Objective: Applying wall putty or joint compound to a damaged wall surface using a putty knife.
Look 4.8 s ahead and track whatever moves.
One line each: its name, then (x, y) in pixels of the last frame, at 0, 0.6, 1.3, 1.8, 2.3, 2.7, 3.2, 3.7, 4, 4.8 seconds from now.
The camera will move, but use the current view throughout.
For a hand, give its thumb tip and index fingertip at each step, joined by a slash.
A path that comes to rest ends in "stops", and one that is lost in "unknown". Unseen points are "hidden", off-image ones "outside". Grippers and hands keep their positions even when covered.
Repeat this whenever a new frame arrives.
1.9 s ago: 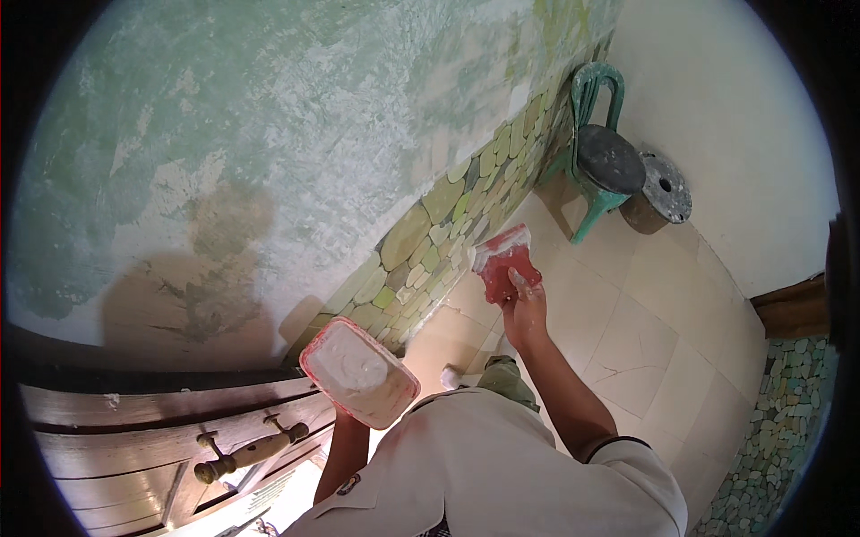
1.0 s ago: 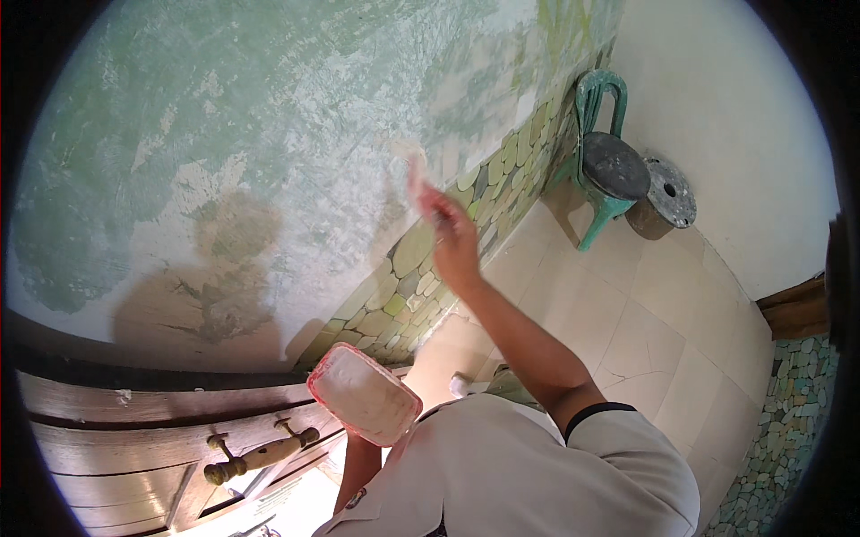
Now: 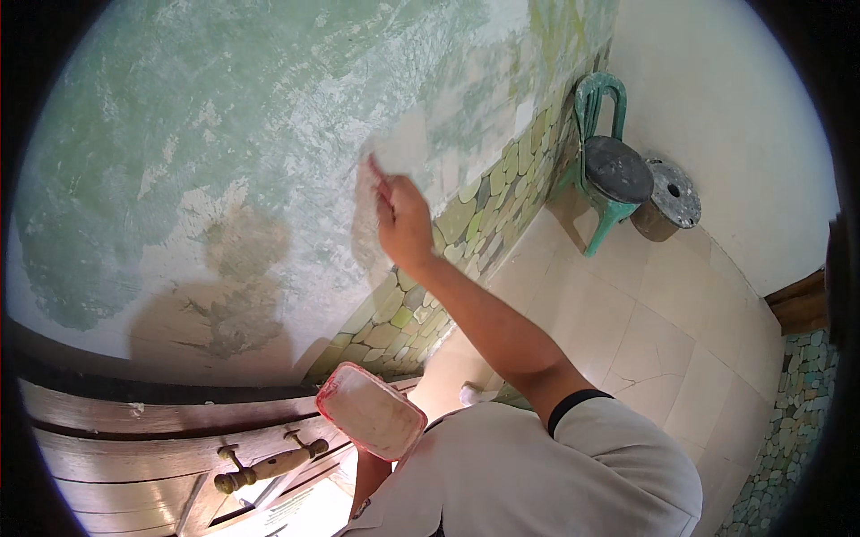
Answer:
red plastic putty tub: (371, 411) (371, 417) (370, 422) (369, 426) (365, 442) (359, 439) (369, 438) stops
red plastic putty scraper: (378, 173) (390, 179) (374, 226) (404, 216) (476, 169) (389, 253) (381, 272) (414, 242) (420, 228) (426, 212)
left hand: (335, 410)/(368, 382) (338, 411)/(370, 395) (333, 420)/(371, 391) (337, 420)/(365, 393) (326, 431)/(359, 401) (327, 433)/(359, 403) (332, 430)/(363, 401) (334, 436)/(364, 409) (334, 429)/(371, 398) (332, 433)/(367, 395)
right hand: (390, 192)/(384, 164) (400, 194)/(389, 178) (399, 239)/(390, 222) (415, 227)/(408, 212) (478, 179)/(474, 165) (412, 263)/(404, 250) (393, 279)/(387, 258) (416, 251)/(409, 241) (432, 240)/(425, 228) (430, 220)/(424, 205)

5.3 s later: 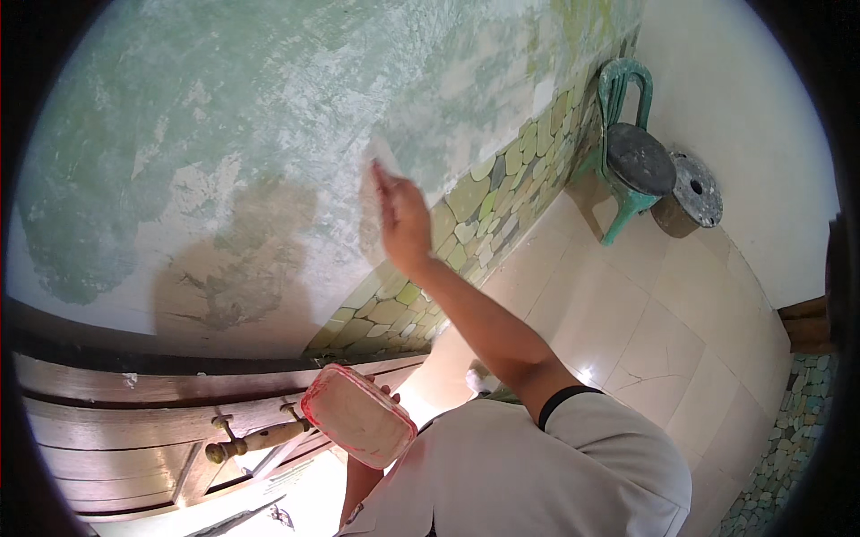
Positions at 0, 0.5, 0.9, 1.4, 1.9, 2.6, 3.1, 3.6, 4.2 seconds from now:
red plastic putty scraper: (380, 176) (398, 162) (386, 240) (372, 256) (361, 241) (361, 187) (370, 191) (392, 177) (388, 191)
left hand: (325, 408)/(362, 380) (314, 422)/(338, 385) (319, 422)/(338, 390) (315, 425)/(337, 391) (320, 415)/(347, 385) (323, 407)/(355, 381) (322, 419)/(346, 388) stops
right hand: (381, 205)/(372, 180) (400, 192)/(391, 171) (388, 258)/(378, 241) (389, 267)/(377, 248) (376, 248)/(365, 230) (363, 217)/(350, 188) (365, 221)/(359, 187) (380, 202)/(369, 174) (405, 192)/(395, 180)

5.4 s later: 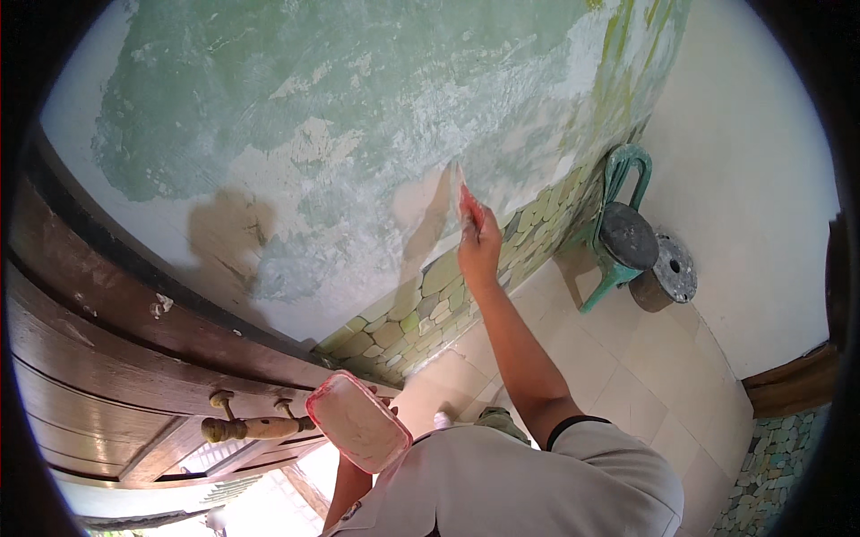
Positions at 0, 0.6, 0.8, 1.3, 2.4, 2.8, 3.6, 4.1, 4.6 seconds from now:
red plastic putty tub: (359, 422) (357, 426) (359, 427) (344, 442) (341, 446) (343, 450) (346, 445) (346, 442) (350, 438)
red plastic putty scraper: (468, 201) (383, 277) (420, 282) (443, 246) (437, 277) (373, 295) (389, 283) (399, 269) (400, 258)
left hand: (331, 409)/(364, 389) (329, 414)/(362, 403) (330, 416)/(364, 395) (324, 433)/(350, 411) (316, 432)/(346, 413) (310, 441)/(338, 415) (317, 437)/(348, 412) (313, 434)/(343, 406) (321, 427)/(358, 406)
right hand: (463, 218)/(460, 196) (403, 286)/(393, 270) (428, 295)/(421, 277) (448, 262)/(444, 244) (439, 293)/(435, 276) (381, 310)/(380, 285) (399, 295)/(392, 275) (406, 282)/(401, 260) (409, 267)/(403, 247)

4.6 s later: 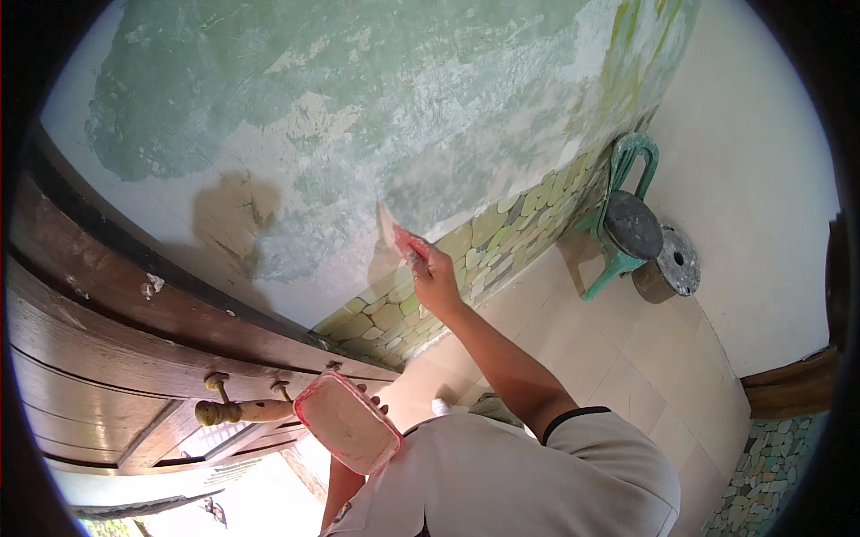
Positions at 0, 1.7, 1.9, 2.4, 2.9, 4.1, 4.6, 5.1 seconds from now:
red plastic putty tub: (347, 422) (350, 411) (355, 406) (349, 411) (346, 419) (341, 435) (338, 441) (340, 432)
red plastic putty scraper: (402, 238) (330, 228) (322, 273) (380, 235) (400, 196) (449, 236) (452, 229) (361, 270)
left hand: (318, 410)/(356, 389) (327, 391)/(359, 376) (332, 383)/(365, 370) (324, 393)/(361, 375) (320, 408)/(352, 388) (315, 427)/(347, 404) (317, 426)/(342, 406) (308, 425)/(342, 397)
right hand: (411, 247)/(405, 227) (344, 248)/(347, 203) (341, 289)/(329, 252) (382, 264)/(378, 234) (398, 222)/(395, 189) (439, 251)/(444, 232) (448, 241)/(448, 222) (379, 279)/(369, 260)

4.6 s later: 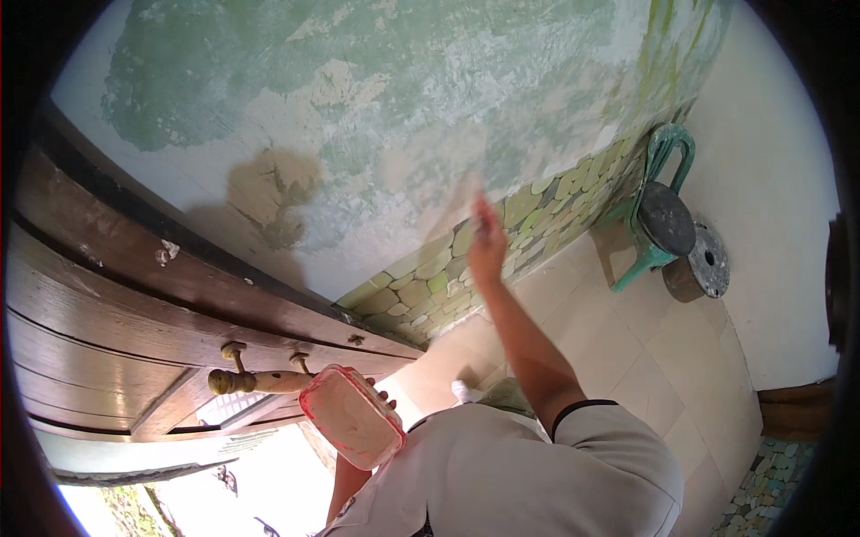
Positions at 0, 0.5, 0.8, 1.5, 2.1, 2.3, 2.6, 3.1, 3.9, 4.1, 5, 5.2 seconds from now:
red plastic putty tub: (352, 418) (354, 409) (353, 414) (390, 389) (441, 359) (447, 360) (467, 352) (465, 353) (470, 357) (466, 357) (454, 367) (434, 369)
red plastic putty scraper: (481, 207) (386, 244) (541, 146) (597, 119) (528, 143) (624, 124) (593, 125) (605, 118) (501, 247) (555, 210) (532, 239) (509, 242)
left hand: (332, 401)/(358, 382) (322, 399)/(359, 373) (323, 404)/(354, 376) (366, 374)/(399, 347) (403, 350)/(442, 314) (414, 349)/(460, 320) (429, 343)/(470, 308) (444, 338)/(474, 312) (439, 346)/(469, 316) (445, 342)/(478, 320) (421, 355)/(447, 329) (401, 355)/(428, 333)
right hand: (476, 219)/(477, 199) (403, 254)/(394, 235) (531, 157)/(531, 144) (586, 126)/(588, 114) (540, 157)/(532, 143) (622, 127)/(621, 117) (584, 130)/(584, 123) (606, 126)/(598, 116) (514, 244)/(500, 240) (570, 210)/(557, 204) (549, 235)/(538, 225) (519, 244)/(510, 232)

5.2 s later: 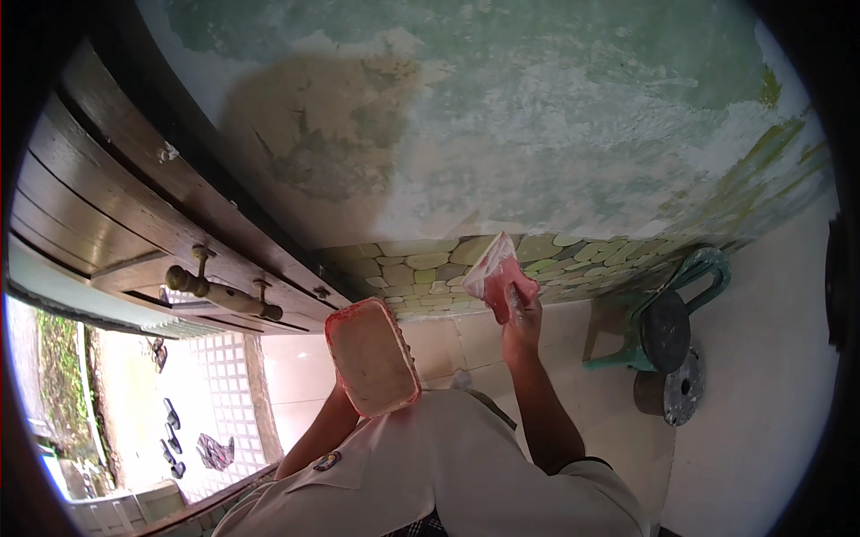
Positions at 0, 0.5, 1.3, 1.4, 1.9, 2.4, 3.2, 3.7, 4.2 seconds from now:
red plastic putty tub: (372, 357) (333, 349) (319, 337) (322, 332) (333, 321) (328, 317) (317, 300) (327, 322) (306, 336)
red plastic putty scraper: (501, 278) (391, 213) (426, 272) (434, 283) (345, 336) (336, 341) (335, 339) (395, 326) (440, 298)
left hand: (349, 329)/(383, 322) (330, 317)/(358, 325) (308, 299)/(344, 311) (302, 291)/(343, 297) (290, 276)/(343, 274) (273, 280)/(332, 269) (267, 279)/(321, 265) (278, 290)/(319, 279) (264, 303)/(304, 297)
right hand: (509, 285)/(507, 270) (384, 225)/(398, 200) (428, 287)/(435, 267) (435, 307)/(445, 285) (352, 354)/(347, 329) (339, 363)/(342, 346) (344, 364)/(345, 347) (404, 347)/(412, 324) (440, 296)/(450, 286)

